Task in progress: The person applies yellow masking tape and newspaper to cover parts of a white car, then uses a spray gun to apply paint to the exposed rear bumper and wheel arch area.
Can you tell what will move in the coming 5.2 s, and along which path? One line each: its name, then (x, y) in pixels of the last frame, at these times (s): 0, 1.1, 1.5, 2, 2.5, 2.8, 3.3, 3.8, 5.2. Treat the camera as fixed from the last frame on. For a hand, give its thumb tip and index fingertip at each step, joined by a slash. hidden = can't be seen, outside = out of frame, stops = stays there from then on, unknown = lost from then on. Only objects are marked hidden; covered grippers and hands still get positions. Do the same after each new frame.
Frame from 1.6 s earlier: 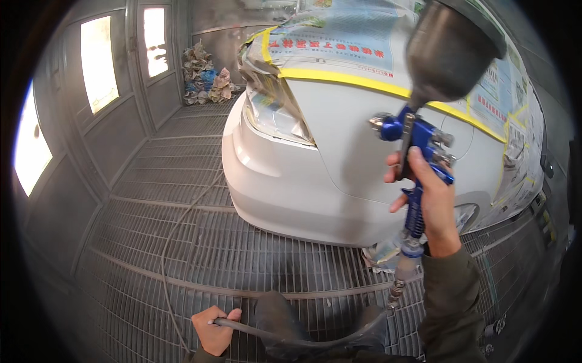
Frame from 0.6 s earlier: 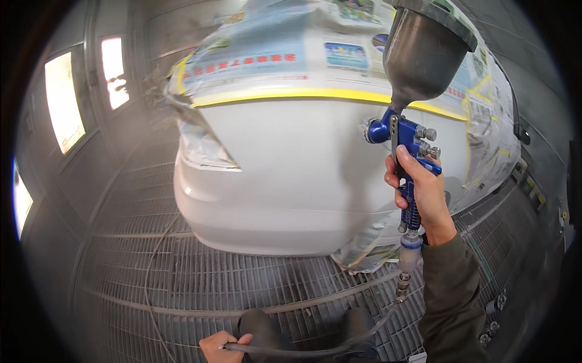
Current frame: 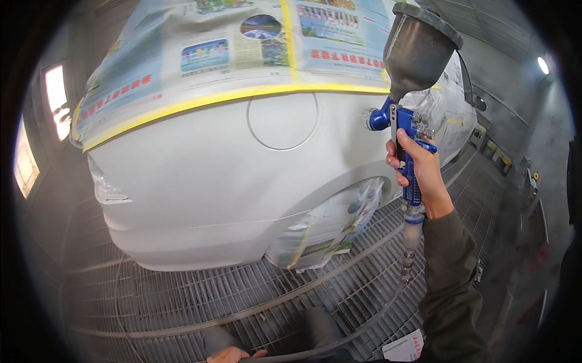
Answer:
blue spray gun with gray cup: (402, 120) (368, 135) (198, 170) (166, 203) (369, 165) (426, 154) (445, 156) (388, 177) (338, 219)
gray air hose: (305, 354) (274, 354) outside outside outside (333, 350) (353, 330) (312, 357) outside
left hand: (263, 353)/(248, 360) (232, 349)/outside (169, 362)/outside outside (254, 362)/outside (301, 357)/(294, 359) (325, 349)/(320, 346) outside outside
right hand: (398, 130)/(395, 145) (359, 150)/(359, 171) (195, 195)/(205, 214) (161, 227)/(178, 236) (364, 181)/(365, 199) (420, 164)/(419, 177) (439, 161)/(439, 172) (381, 191)/(383, 199) (330, 238)/(334, 245)

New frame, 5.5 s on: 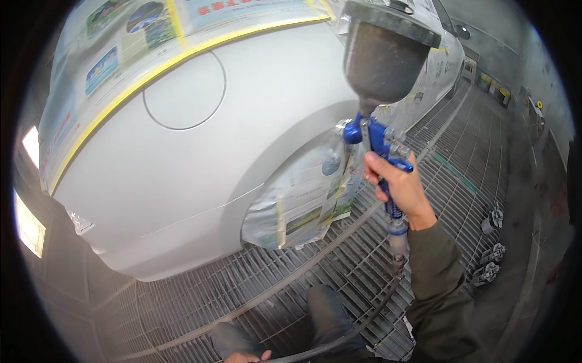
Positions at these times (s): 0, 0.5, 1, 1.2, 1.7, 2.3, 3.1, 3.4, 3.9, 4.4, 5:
blue spray gun with gray cup: (375, 134) (424, 113) (384, 150) (343, 179) (177, 264) (294, 224) (412, 144) (424, 158) (434, 173) (414, 219) (414, 154)
gray air hose: (314, 351) (348, 318) (324, 346) (294, 361) outside outside (362, 315) (335, 310) (357, 322) (345, 340) (319, 311)
left hand: (269, 354)/outside (313, 346)/(307, 343) (286, 361)/(278, 359) outside outside outside (326, 341)/(318, 341) (288, 342)/(281, 346) (291, 348)/(287, 349) outside (243, 350)/outside
right hand: (367, 153)/(370, 164) (417, 121)/(417, 133) (377, 166)/(379, 178) (337, 198)/(343, 209) (181, 291)/(179, 255) (292, 249)/(291, 219) (405, 154)/(403, 161) (416, 163)/(419, 156) (433, 183)/(420, 174) (411, 228)/(403, 222) (410, 161)/(405, 163)

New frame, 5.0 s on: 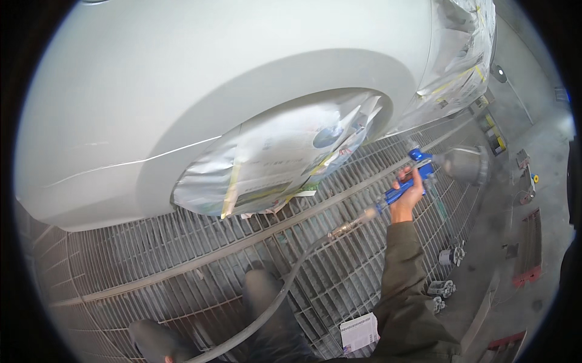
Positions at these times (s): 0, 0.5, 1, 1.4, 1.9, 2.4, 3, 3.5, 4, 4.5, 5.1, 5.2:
blue spray gun with gray cup: (423, 163) (394, 188) (320, 290) (176, 362) outside hidden (120, 283) (230, 252) (97, 288) (116, 278) (159, 272) (134, 277)
gray air hose: (259, 322) (231, 340) hidden hidden hidden hidden (110, 355) (109, 338) (122, 355) (121, 350) stops
right hand: (415, 169)/(409, 168) (387, 188)/(383, 184) (313, 308)/(300, 282) outside/(165, 342) unknown

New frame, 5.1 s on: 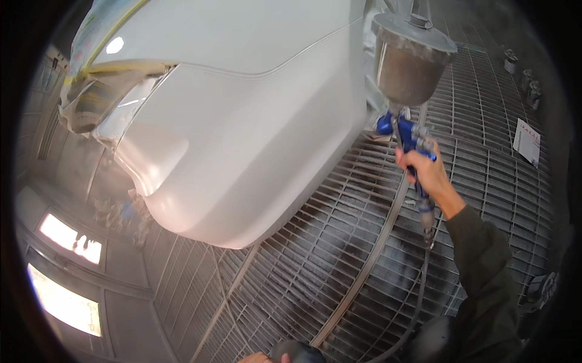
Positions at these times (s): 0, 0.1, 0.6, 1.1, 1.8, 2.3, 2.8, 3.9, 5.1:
blue spray gun with gray cup: (402, 127) (387, 160) (352, 229) (415, 139) (343, 244) (397, 168) (373, 202) (305, 241) (91, 127)
gray air hose: (406, 334) (404, 339) (394, 340) (390, 342) outside (369, 346) (370, 349) outside (110, 352)
left hand: (288, 353)/outside (288, 353)/outside (287, 360)/outside (306, 355)/outside (292, 362)/outside (306, 356)/outside (304, 359)/outside (150, 354)/outside (54, 284)/(61, 298)
right hand: (404, 155)/(401, 153) (390, 192)/(385, 189) (357, 252)/(350, 247) (410, 160)/(407, 159) (345, 264)/(341, 262) (392, 186)/(388, 187) (369, 222)/(366, 220) (273, 299)/(293, 276) (89, 172)/(97, 174)

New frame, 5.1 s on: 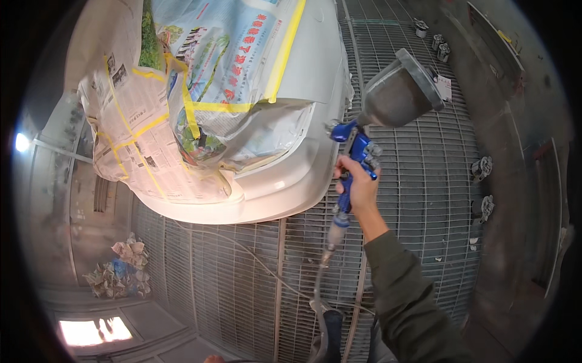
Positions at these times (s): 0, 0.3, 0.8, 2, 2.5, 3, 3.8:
blue spray gun with gray cup: (356, 139) (388, 118) (345, 153) (337, 190) (276, 238) (338, 220) (347, 219)
gray air hose: (322, 331) (351, 344) (370, 360) (343, 355) (343, 338) (348, 330) (350, 314)
left hand: (213, 362)/outside (240, 357)/outside (239, 359)/outside (252, 356)/outside (257, 355)/(259, 360) (273, 335)/(272, 343) (293, 319)/(288, 325)
right hand: (340, 162)/(333, 164) (381, 137)/(378, 129) (348, 186)/(347, 163) (334, 220)/(339, 189) (283, 256)/(278, 230) (337, 239)/(341, 214) (344, 234)/(345, 229)

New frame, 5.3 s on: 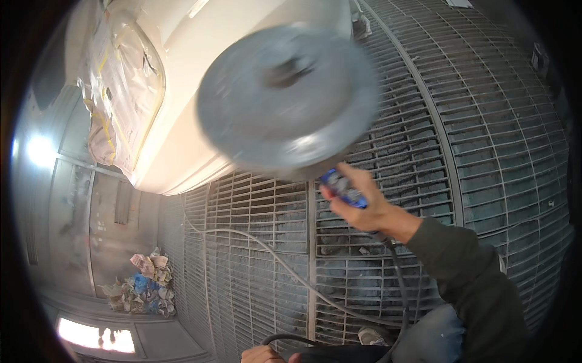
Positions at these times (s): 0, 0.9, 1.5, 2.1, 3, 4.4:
blue spray gun with gray cup: (329, 172) (408, 113) (386, 146) (413, 140) (89, 317) (108, 200)
gray air hose: (400, 336) (337, 316) (359, 303) (347, 309) outside (118, 270)
left hand: (303, 350)/outside (328, 337)/(315, 358) (365, 300)/(357, 328) (330, 271)/(326, 293) outside (106, 264)/(109, 269)
right hand: (331, 202)/(316, 155) (401, 131)/(393, 118) (385, 164)/(382, 163) (410, 161)/(395, 148) (87, 333)/(97, 326) (108, 206)/(111, 204)

